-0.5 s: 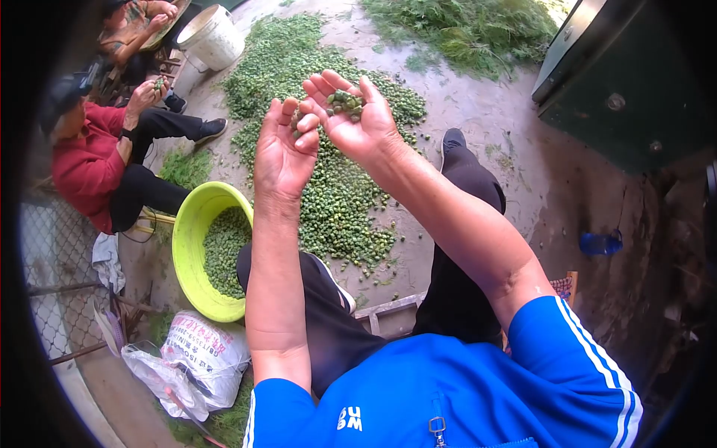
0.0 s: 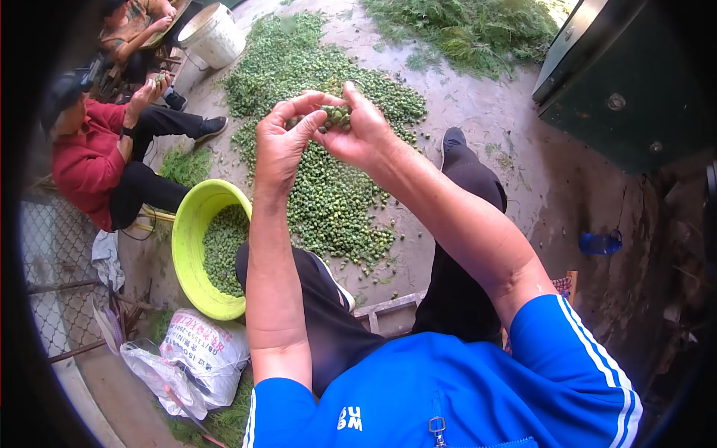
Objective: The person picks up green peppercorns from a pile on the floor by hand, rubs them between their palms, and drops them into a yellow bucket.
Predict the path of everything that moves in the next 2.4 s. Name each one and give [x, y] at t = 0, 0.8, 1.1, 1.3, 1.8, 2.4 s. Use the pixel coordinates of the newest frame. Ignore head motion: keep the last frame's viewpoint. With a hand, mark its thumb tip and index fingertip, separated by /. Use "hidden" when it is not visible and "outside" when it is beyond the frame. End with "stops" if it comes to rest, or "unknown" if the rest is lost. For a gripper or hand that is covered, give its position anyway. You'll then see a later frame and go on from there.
handful of green peppercorns: [335, 116] [341, 127] [334, 130] [330, 134] [327, 143] [339, 118]
left hand: [325, 114]/[323, 97] [340, 129]/[334, 120] [316, 113]/[311, 105] [291, 110]/[285, 102] [296, 113]/[292, 105] [265, 113]/[272, 106]
right hand: [350, 85]/[324, 97] [348, 103]/[322, 107] [343, 103]/[321, 104] [324, 108]/[309, 108] [318, 119]/[309, 122] [356, 88]/[321, 93]

